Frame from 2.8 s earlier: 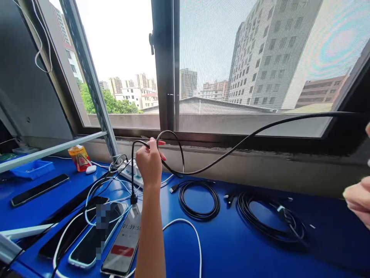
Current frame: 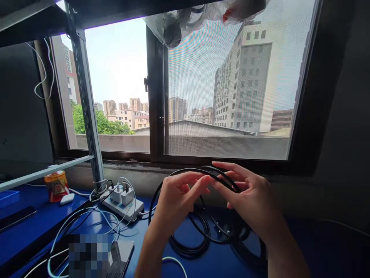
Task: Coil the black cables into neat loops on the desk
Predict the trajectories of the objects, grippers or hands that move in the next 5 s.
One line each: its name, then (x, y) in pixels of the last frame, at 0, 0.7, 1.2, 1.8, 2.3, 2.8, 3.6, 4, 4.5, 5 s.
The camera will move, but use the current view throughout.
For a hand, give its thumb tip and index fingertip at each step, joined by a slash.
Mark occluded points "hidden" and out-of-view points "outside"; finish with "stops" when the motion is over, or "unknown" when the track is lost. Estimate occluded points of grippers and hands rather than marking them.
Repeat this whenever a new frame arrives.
black HDMI cable: (199, 197) (234, 189) (235, 188) (214, 190) (208, 195) (204, 200) (204, 199) (216, 199) (221, 185) (209, 167)
left hand: (209, 175)/(214, 183) (179, 166)/(174, 154) (217, 187)/(216, 192) (192, 165)/(185, 189) (188, 163)/(179, 186) (183, 164)/(170, 184) (186, 164)/(171, 184) (197, 169)/(188, 187) (225, 189)/(226, 231) (197, 164)/(202, 172)
right hand: (209, 176)/(210, 165) (236, 166)/(244, 158) (233, 170)/(237, 166) (219, 168)/(226, 155) (212, 170)/(209, 171) (200, 175)/(198, 156) (216, 163)/(204, 160) (234, 158)/(227, 160) (240, 161)/(240, 165) (242, 156)/(239, 155)

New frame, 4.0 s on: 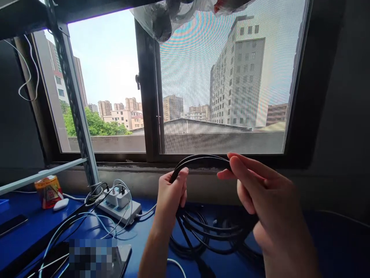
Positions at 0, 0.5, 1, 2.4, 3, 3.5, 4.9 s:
black HDMI cable: (211, 199) (215, 184) (202, 166) (196, 189) (204, 188) (204, 185) (175, 172)
left hand: (191, 168)/(182, 188) (221, 187)/(223, 231) (191, 163)/(198, 171) (186, 163)/(186, 177) (178, 156)/(194, 179) (178, 155)/(186, 180) (141, 152)/(141, 189)
right hand: (227, 155)/(221, 157) (233, 158)/(234, 163) (236, 153)/(234, 151) (207, 159)/(205, 152) (214, 158)/(212, 153) (213, 159)/(210, 154) (192, 162)/(195, 167)

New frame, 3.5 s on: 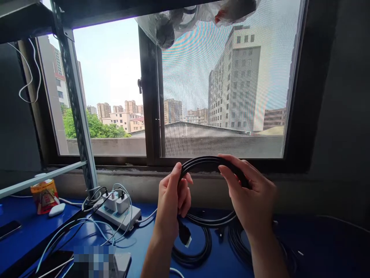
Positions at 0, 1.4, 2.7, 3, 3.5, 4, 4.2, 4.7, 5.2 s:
black HDMI cable: (211, 191) (181, 178) (198, 195) (196, 206) (187, 227) (189, 231) (189, 232) (189, 231) (190, 237)
left hand: (184, 160)/(191, 185) (146, 157)/(145, 194) (180, 164)/(178, 189) (191, 199)/(186, 201) (175, 213)/(176, 205) (179, 217)/(176, 215) (178, 216)/(175, 214) (178, 212)/(175, 211) (175, 202)/(173, 202)
right hand: (218, 164)/(214, 159) (197, 167)/(199, 172) (213, 175)/(214, 164) (205, 186)/(205, 184) (198, 220)/(200, 218) (201, 219)/(203, 219) (200, 217)/(202, 219) (199, 216)/(201, 217) (197, 203)/(195, 203)

